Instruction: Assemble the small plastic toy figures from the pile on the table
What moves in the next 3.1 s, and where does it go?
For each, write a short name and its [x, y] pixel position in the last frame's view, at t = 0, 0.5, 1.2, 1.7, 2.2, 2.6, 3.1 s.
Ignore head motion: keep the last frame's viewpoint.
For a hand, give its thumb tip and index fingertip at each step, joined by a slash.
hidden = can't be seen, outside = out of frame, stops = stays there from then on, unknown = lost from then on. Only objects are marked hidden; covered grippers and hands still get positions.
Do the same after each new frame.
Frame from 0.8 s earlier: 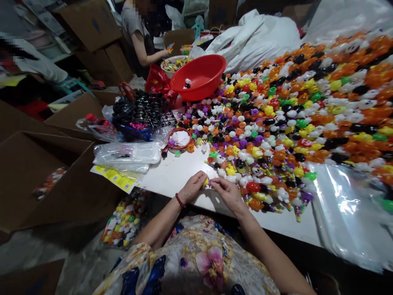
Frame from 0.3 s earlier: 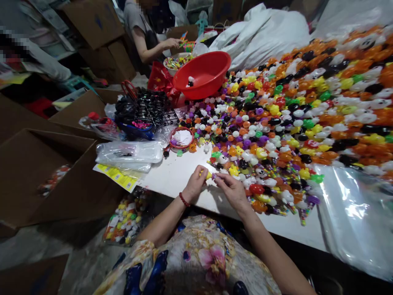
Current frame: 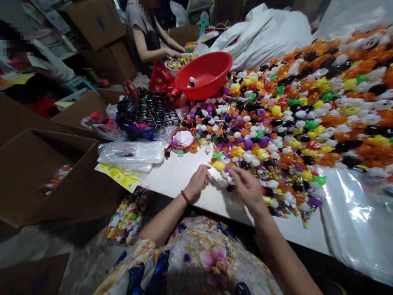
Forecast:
yellow plastic toy piece: [219, 166] [235, 170] hidden hidden hidden hidden hidden
orange plastic toy piece: [194, 148] [195, 144] [201, 169] [206, 178] hidden hidden hidden
black toy figure stem: hidden hidden [212, 171] [214, 179] [261, 154] hidden hidden
green plastic toy piece: [181, 153] [181, 153] [181, 153] [181, 153] [181, 153] [195, 162] [212, 180]
left hand: [206, 165]/[208, 170] [197, 156]/[199, 152] [201, 165]/[200, 165] [208, 172]/[207, 174] [196, 159]/[194, 160] [197, 164]/[194, 163] [211, 145]/[213, 144]
right hand: [233, 171]/[229, 168] [210, 164]/[207, 164] [219, 176]/[217, 174] [218, 182]/[215, 180] [255, 162]/[255, 156] [211, 172]/[203, 162] [215, 184]/[209, 169]

